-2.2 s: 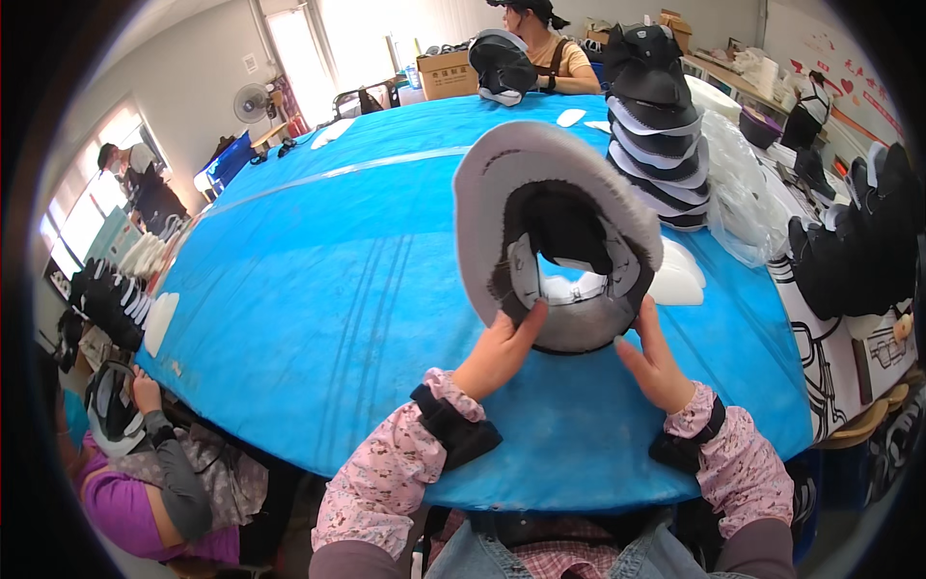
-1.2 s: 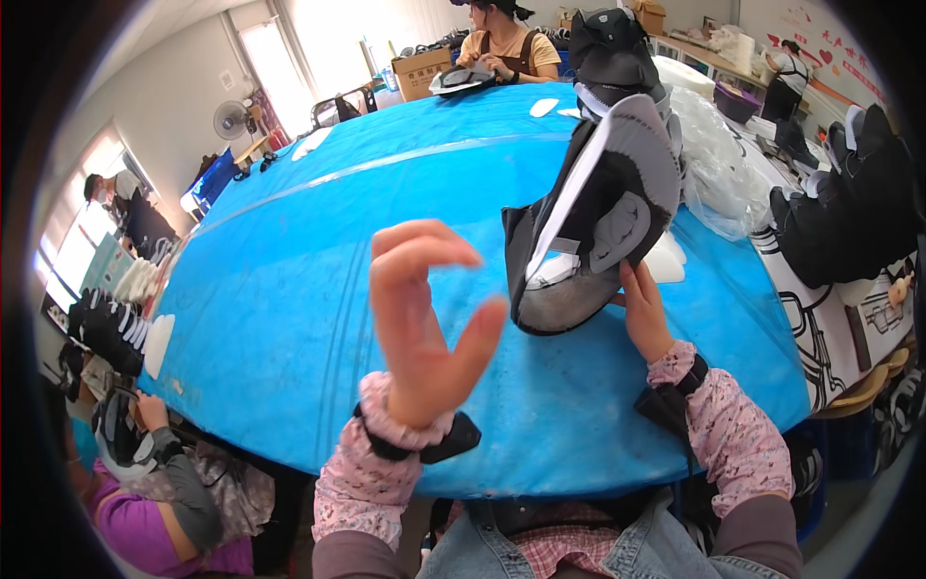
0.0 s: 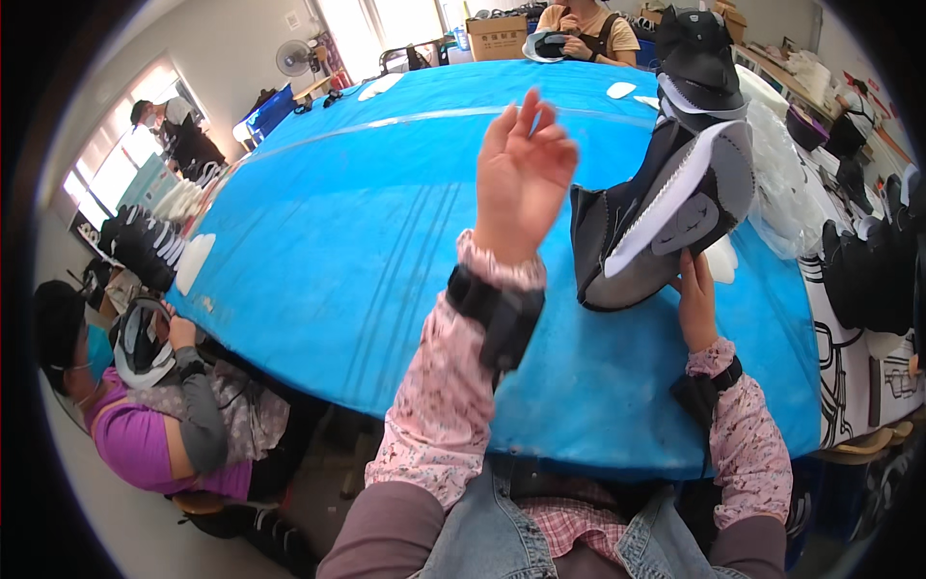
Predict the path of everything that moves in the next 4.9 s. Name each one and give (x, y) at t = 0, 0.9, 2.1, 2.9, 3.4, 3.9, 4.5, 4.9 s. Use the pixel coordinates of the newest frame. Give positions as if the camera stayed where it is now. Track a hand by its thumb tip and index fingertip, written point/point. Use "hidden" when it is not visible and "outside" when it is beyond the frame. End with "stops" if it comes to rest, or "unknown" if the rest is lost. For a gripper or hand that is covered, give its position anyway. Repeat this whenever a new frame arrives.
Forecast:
black shoe upper with grey lining: (658, 217) (607, 229) (605, 281) (511, 212) (565, 268) (557, 245) (601, 263) (594, 257)
left hand: (510, 104)/(533, 90) (567, 193)/(571, 180) (598, 225)/(576, 160) (466, 188)/(486, 160) (554, 215)/(538, 184) (590, 201)/(573, 169) (581, 198)/(551, 183) (588, 196)/(571, 197)
right hand: (686, 249)/(678, 233) (662, 261)/(661, 233) (680, 271)/(651, 232) (640, 306)/(642, 238) (623, 296)/(647, 237) (674, 272)/(630, 269) (667, 266)/(654, 244) (682, 257)/(671, 235)

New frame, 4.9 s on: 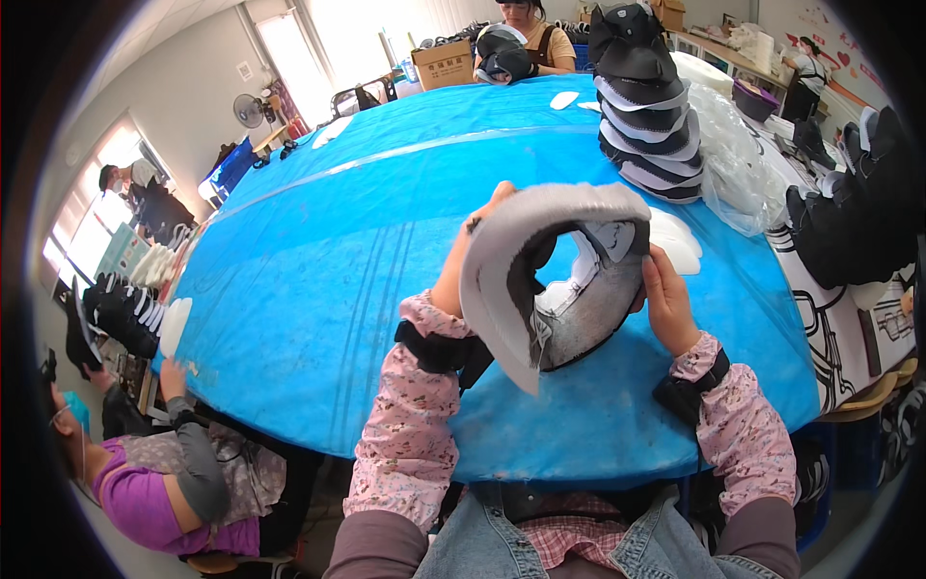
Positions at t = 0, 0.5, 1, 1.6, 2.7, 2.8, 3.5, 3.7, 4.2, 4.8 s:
black shoe upper with grey lining: (557, 275) (587, 282) (622, 311) (573, 247) (522, 196) (520, 195) (502, 195) (500, 195) (504, 194) (519, 198)
white curved heel stiffener: (674, 248) (674, 248) (674, 248) (674, 248) (674, 248) (674, 248) (674, 248) (674, 248) (648, 248) (649, 246)
left hand: (539, 218)/(525, 221) (537, 205)/(554, 224) (573, 209)/(599, 222) (490, 198)/(489, 178) (479, 240)/(488, 225) (479, 240)/(487, 223) (468, 235)/(472, 217) (467, 234)/(470, 213) (469, 234)/(472, 215) (466, 227)/(403, 193)
right hand: (648, 259)/(634, 239) (656, 259)/(642, 242) (655, 268)/(651, 244) (644, 258)/(633, 241) (647, 267)/(661, 233) (648, 268)/(661, 234) (649, 269)/(675, 237) (650, 269)/(678, 238) (651, 268)/(677, 239) (654, 262)/(683, 244)

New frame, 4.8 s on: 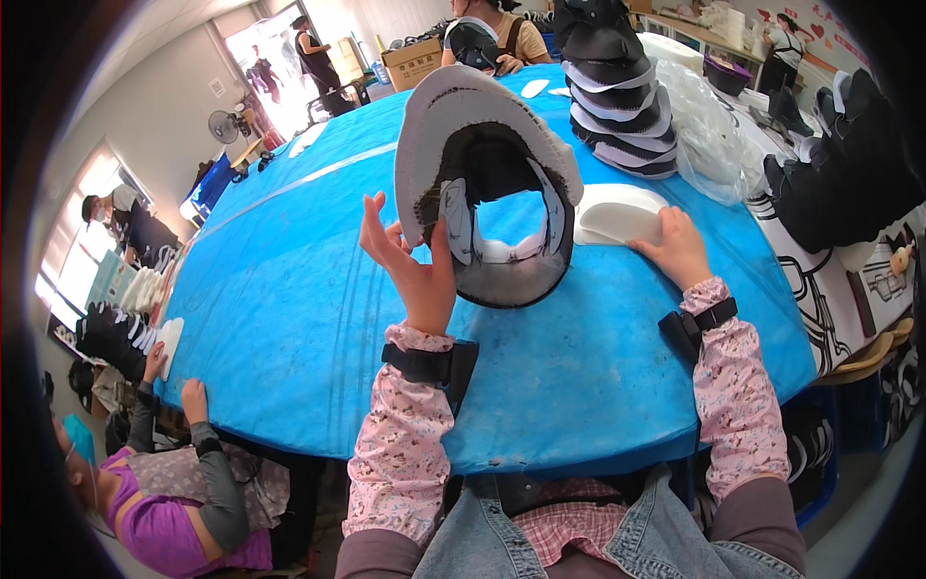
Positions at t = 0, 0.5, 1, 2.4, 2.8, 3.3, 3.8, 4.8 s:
black shoe upper with grey lining: (489, 185) (490, 186) (474, 174) (509, 166) (484, 163) (513, 164) (520, 176) (498, 174)
white curved heel stiffener: (622, 220) (620, 220) (664, 174) (511, 239) (494, 252) (513, 243) (510, 225) (503, 231)
left hand: (439, 220)/(374, 192) (449, 229)/(467, 206) (463, 227)/(454, 185) (518, 269)/(497, 216) (520, 256)/(496, 225) (535, 266)/(498, 211) (491, 239)/(491, 226) (484, 228)/(484, 224)
right hand: (633, 239)/(660, 218) (632, 238)/(657, 218) (674, 188)/(671, 177) (546, 194)/(534, 201) (494, 258)/(525, 213) (498, 250)/(519, 222) (502, 242)/(530, 213) (520, 225)/(519, 221)

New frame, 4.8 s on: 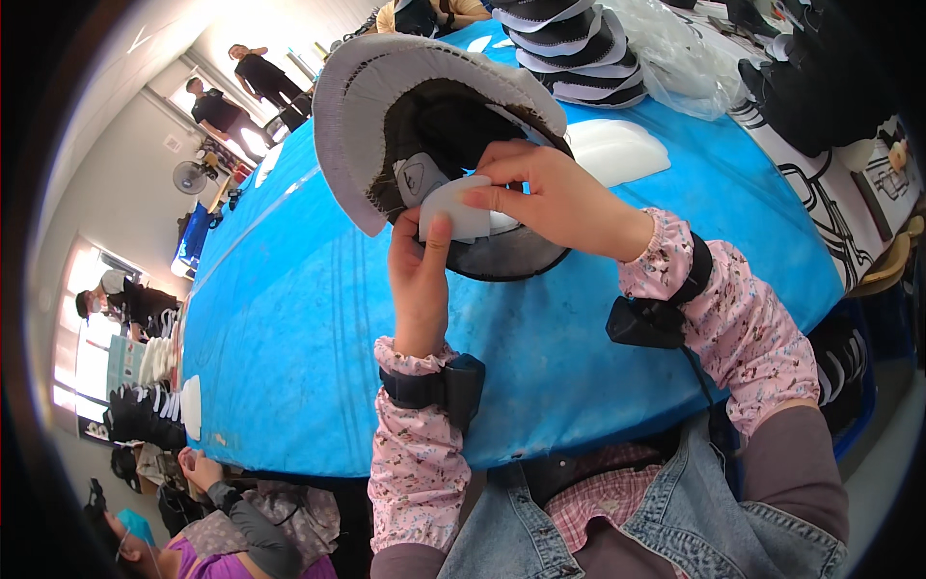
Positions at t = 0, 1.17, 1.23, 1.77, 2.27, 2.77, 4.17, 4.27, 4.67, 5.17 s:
black shoe upper with grey lining: (441, 148) (441, 143) (436, 142) (494, 146) (497, 146) (498, 144) (557, 162) (554, 159) (564, 171) (568, 163)
left hand: (440, 211)/(443, 204) (440, 216)/(435, 202) (438, 214)/(431, 195) (459, 224)/(461, 185) (457, 226)/(460, 189) unknown
right hand: (475, 198)/(476, 192) (486, 201)/(516, 191) (485, 199)/(520, 191) (495, 218)/(523, 225) (499, 226)/(520, 230) (498, 227)/(520, 233) (558, 196)/(580, 200) (562, 198)/(581, 199) (567, 205)/(578, 203) (568, 214)/(580, 211)

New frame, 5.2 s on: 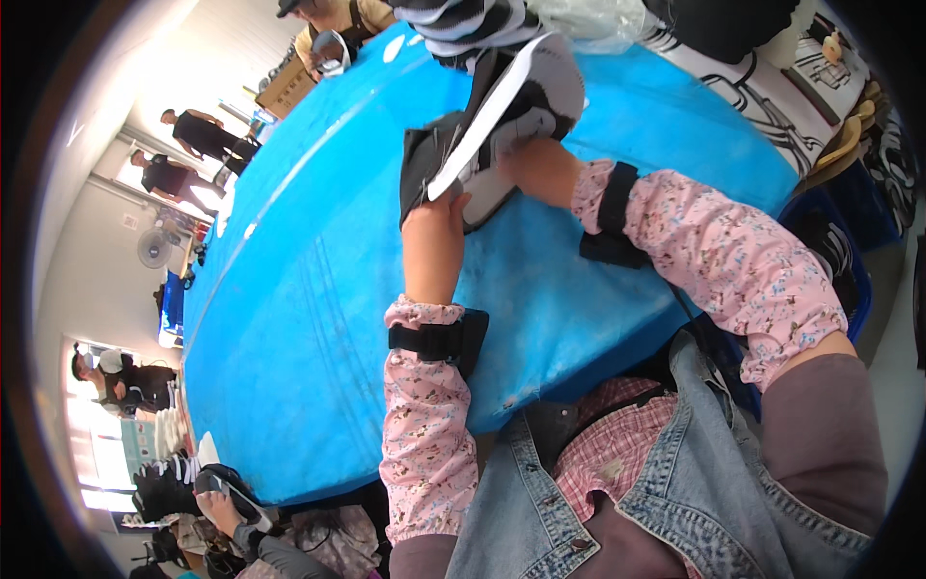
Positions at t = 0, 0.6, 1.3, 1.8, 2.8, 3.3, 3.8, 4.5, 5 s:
black shoe upper with grey lining: (492, 130) (371, 196) (364, 212) (360, 231) (347, 224) (433, 201) (428, 189) (439, 226) (404, 213)
left hand: (461, 199)/(454, 169) (416, 224)/(400, 203) (413, 212)/(403, 227) (397, 224)/(375, 222) (458, 247)/(425, 208) (405, 203)/(386, 193) (297, 97)/(360, 147) (242, 200)/(318, 243) (257, 181)/(333, 235)
right hand: (505, 177)/(516, 171) (456, 188)/(473, 178) (462, 185)/(466, 183) (450, 197)/(460, 197) (447, 197)/(461, 194) (366, 98)/(418, 86) (323, 71)/(343, 106) (362, 90)/(416, 151) (382, 70)/(409, 137)

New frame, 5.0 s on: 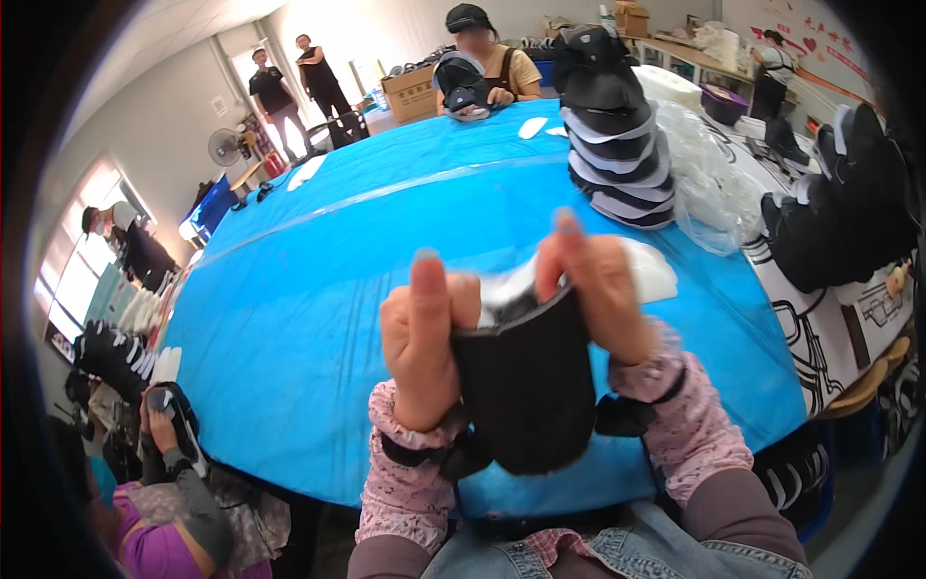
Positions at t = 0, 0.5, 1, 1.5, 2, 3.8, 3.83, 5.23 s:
black shoe upper with grey lining: (524, 373) (542, 379) (549, 398) (557, 342) (556, 322) (537, 381) (536, 379) (532, 364)
left hand: (408, 263)/(446, 346) (465, 279)/(499, 357) (420, 282)/(484, 358) (483, 429)/(506, 395) (441, 572)/(484, 547) (381, 272)/(459, 347) (380, 266)/(455, 342) (416, 240)/(472, 321)
right hand: (570, 231)/(548, 289) (587, 260)/(576, 325) (612, 209)/(587, 307) (673, 185)/(648, 270) (659, 180)/(638, 252) (633, 206)/(604, 307) (635, 205)/(605, 302) (550, 227)/(559, 287)

